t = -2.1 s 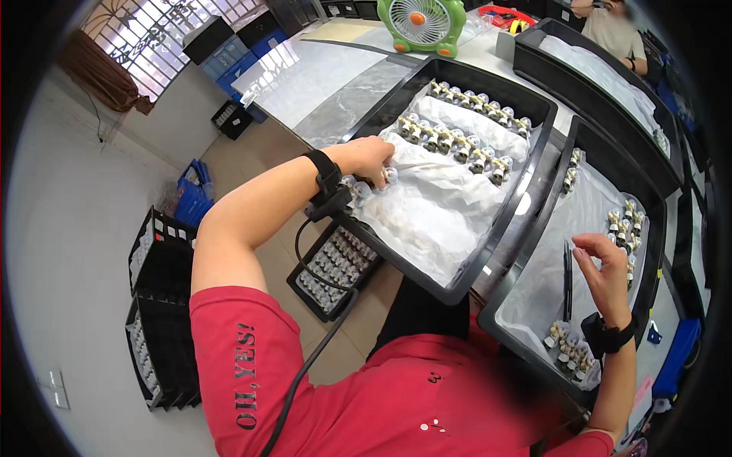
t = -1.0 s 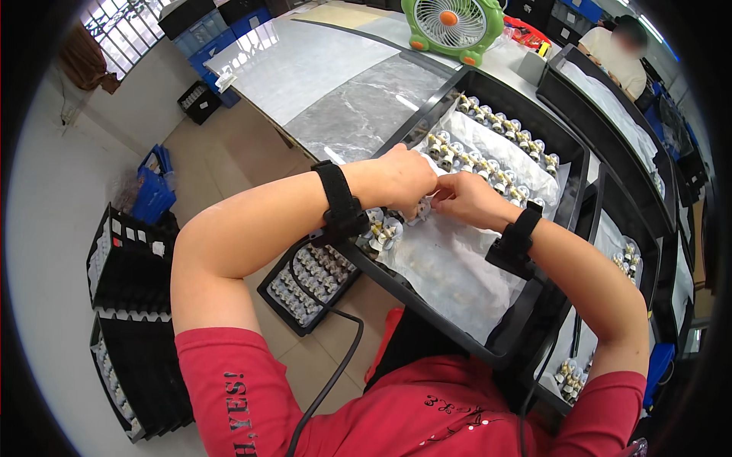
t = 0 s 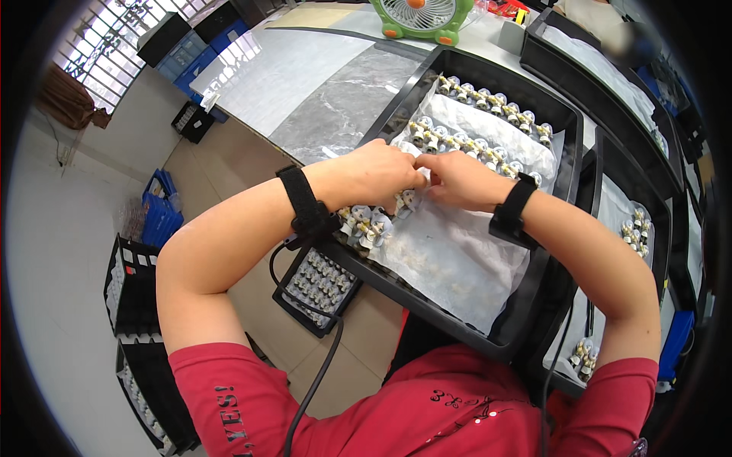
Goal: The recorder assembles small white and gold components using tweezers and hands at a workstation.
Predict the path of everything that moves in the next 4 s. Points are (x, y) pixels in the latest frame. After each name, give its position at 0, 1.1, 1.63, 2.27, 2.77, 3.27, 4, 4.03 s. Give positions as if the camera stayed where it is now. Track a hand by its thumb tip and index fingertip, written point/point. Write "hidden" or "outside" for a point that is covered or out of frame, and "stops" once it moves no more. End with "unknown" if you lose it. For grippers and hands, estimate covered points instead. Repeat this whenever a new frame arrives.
white and gold figurine: hidden hidden (618, 257) (631, 281) (623, 282) (620, 279) (629, 291) (632, 292)
white liner sheet: (454, 254) (475, 225) stops
left hand: (390, 210)/(406, 189) (388, 196)/(409, 191) (610, 324)/(616, 313) (619, 269)/(620, 240) (610, 262)/(609, 243) (611, 266)/(607, 243) (621, 266)/(622, 248) (624, 265)/(626, 246)
right hand: (434, 189)/(421, 176) (622, 299)/(622, 271) (610, 272)/(613, 237) (603, 292)/(633, 247) (593, 298)/(627, 249) (593, 298)/(625, 249) (592, 306)/(649, 263) (593, 305)/(651, 260)

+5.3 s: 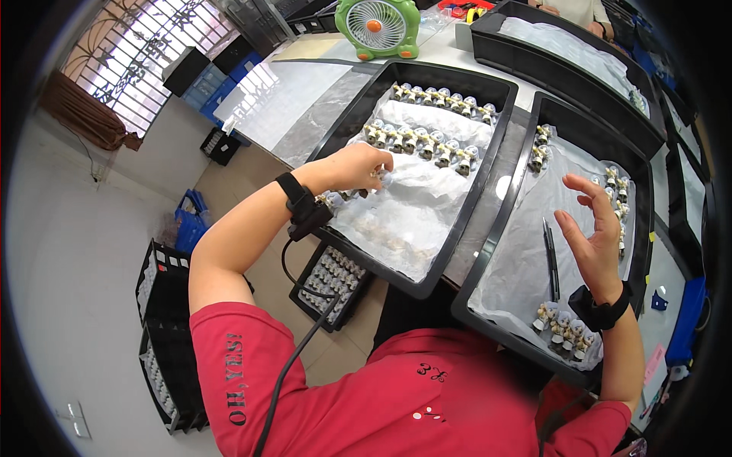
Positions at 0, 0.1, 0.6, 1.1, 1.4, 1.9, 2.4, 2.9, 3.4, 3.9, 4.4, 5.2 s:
white and gold figurine: (376, 177) (378, 184) (372, 189) stops
white and gold figurine: (607, 231) (607, 231) (607, 231) (607, 231) (607, 231) (607, 231) (607, 231) (607, 231) (603, 223) (564, 204) (546, 215) (539, 214)
white liner sheet: (403, 217) (403, 217) (403, 217) (405, 213) (407, 213) (409, 194) stops
left hand: (377, 186)/(388, 170) (374, 191)/(385, 175) (369, 193)/(380, 177) (354, 183)/(371, 173) (353, 187)/(367, 175) (375, 191)/(376, 177) (375, 194)/(378, 179) (374, 219)/(376, 215) (459, 228)/(473, 214) (553, 205)/(563, 178) (541, 203)/(547, 189) (545, 210)/(542, 192)
right hand: (563, 215)/(572, 178) (564, 214)/(570, 181) (569, 210)/(570, 189) (569, 209)/(569, 196) (570, 208)/(569, 199) (566, 211)/(566, 204) (566, 213)/(564, 206) (605, 188)/(603, 182) (596, 238)/(603, 215) (556, 221)/(577, 162) (540, 239)/(562, 178) (531, 243)/(558, 177)

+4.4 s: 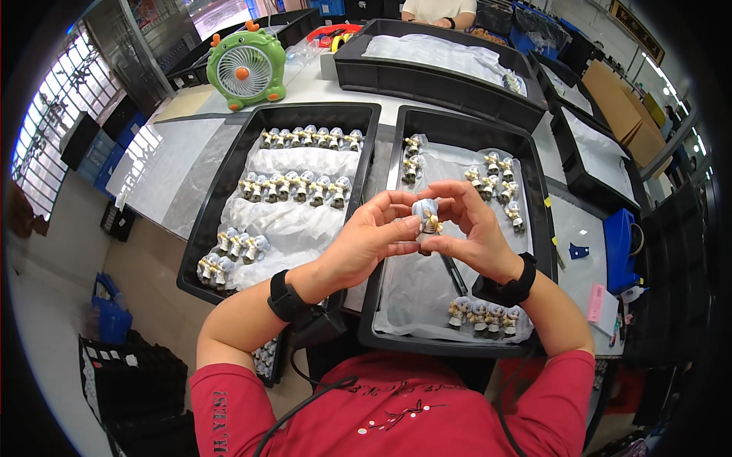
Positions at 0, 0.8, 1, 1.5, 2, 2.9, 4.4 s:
left hand: (414, 217)/(420, 200) (420, 222)/(416, 204) (409, 208)/(417, 202) (400, 200)/(408, 205) (431, 239)/(417, 202) (408, 211)/(424, 206) (403, 204)/(430, 195)
right hand: (424, 249)/(432, 186) (418, 255)/(426, 187) (416, 258)/(423, 188) (418, 266)/(419, 192) (417, 250)/(424, 199) (421, 252)/(437, 179) (415, 263)/(431, 191)

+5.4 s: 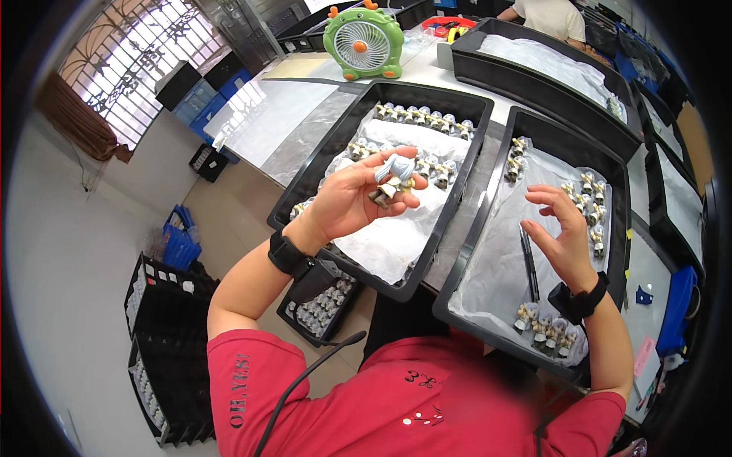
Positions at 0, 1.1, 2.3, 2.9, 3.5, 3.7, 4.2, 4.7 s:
white and gold figurine: (392, 181) (372, 214) stops
white liner sheet: (395, 238) (395, 238) (389, 240) (368, 240) (381, 239) (382, 239) (391, 240) (391, 238)
left hand: (378, 169)/(412, 152) (372, 216)/(385, 206) (350, 231)/(364, 226) (329, 241)/(341, 230) (342, 243)/(346, 236) (355, 257)/(369, 235) (360, 261)/(370, 242) (362, 263)/(368, 244)
right hand: (527, 223)/(531, 198) (538, 216)/(537, 205) (529, 229)/(528, 223) (413, 267)/(388, 250) (408, 268)/(405, 270) (409, 271)/(406, 272) (392, 221)/(378, 201) (393, 207)/(383, 193)

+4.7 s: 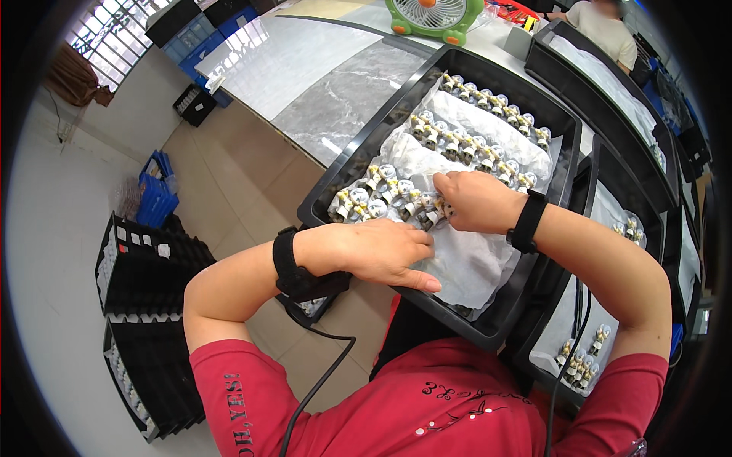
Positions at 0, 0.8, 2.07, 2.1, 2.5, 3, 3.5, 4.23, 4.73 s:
white and gold figurine: (599, 339) (599, 339) (599, 339) (599, 339) (599, 339) (599, 339) (599, 339) (608, 311) (599, 276)
white liner sheet: (467, 260) (471, 256) (473, 259) (474, 259) (469, 261) (443, 259) (480, 223) stops
left hand: (433, 289)/(425, 254) (434, 293)/(428, 250) (434, 290)/(427, 251) (434, 291)/(427, 252) (432, 292)/(426, 255) (412, 275)/(399, 269) (445, 318)/(437, 299) (616, 302)/(617, 286) (596, 278)/(597, 267)
right hand: (458, 211)/(448, 191) (438, 205)/(428, 190) (450, 228)/(449, 197) (452, 233)/(451, 203) (450, 221)/(444, 200) (486, 295)/(464, 298) (546, 261)/(523, 242) (598, 319)/(607, 294) (575, 294)/(601, 250)

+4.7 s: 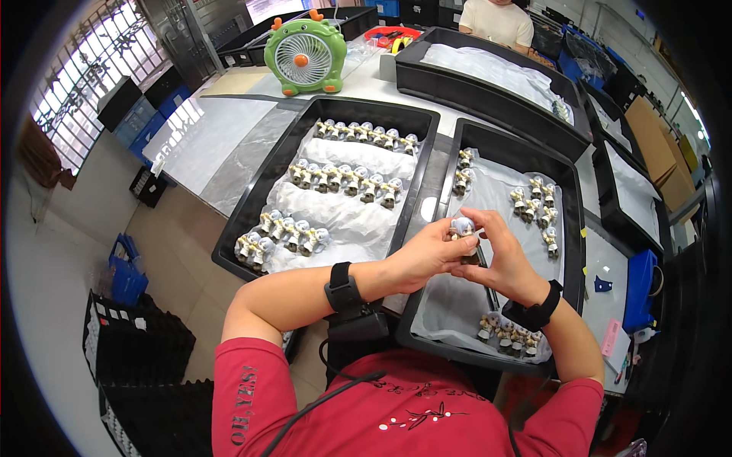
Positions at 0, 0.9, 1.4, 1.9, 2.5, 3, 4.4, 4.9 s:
white and gold figurine: (463, 238) (477, 232) (478, 230) (477, 231) (476, 238) (475, 235) (467, 236) (475, 245)
left hand: (473, 243)/(480, 233) (471, 240)/(478, 206) (471, 234)/(474, 207) (476, 244)/(473, 208) (471, 245)/(470, 217) (475, 249)/(471, 216) (464, 240)/(462, 213) (474, 260)/(477, 223)
right hand: (459, 266)/(465, 214) (460, 266)/(477, 205) (462, 260)/(479, 202) (462, 261)/(479, 203) (455, 269)/(474, 214) (454, 268)/(475, 216) (535, 240)/(532, 234) (475, 270)/(483, 252)

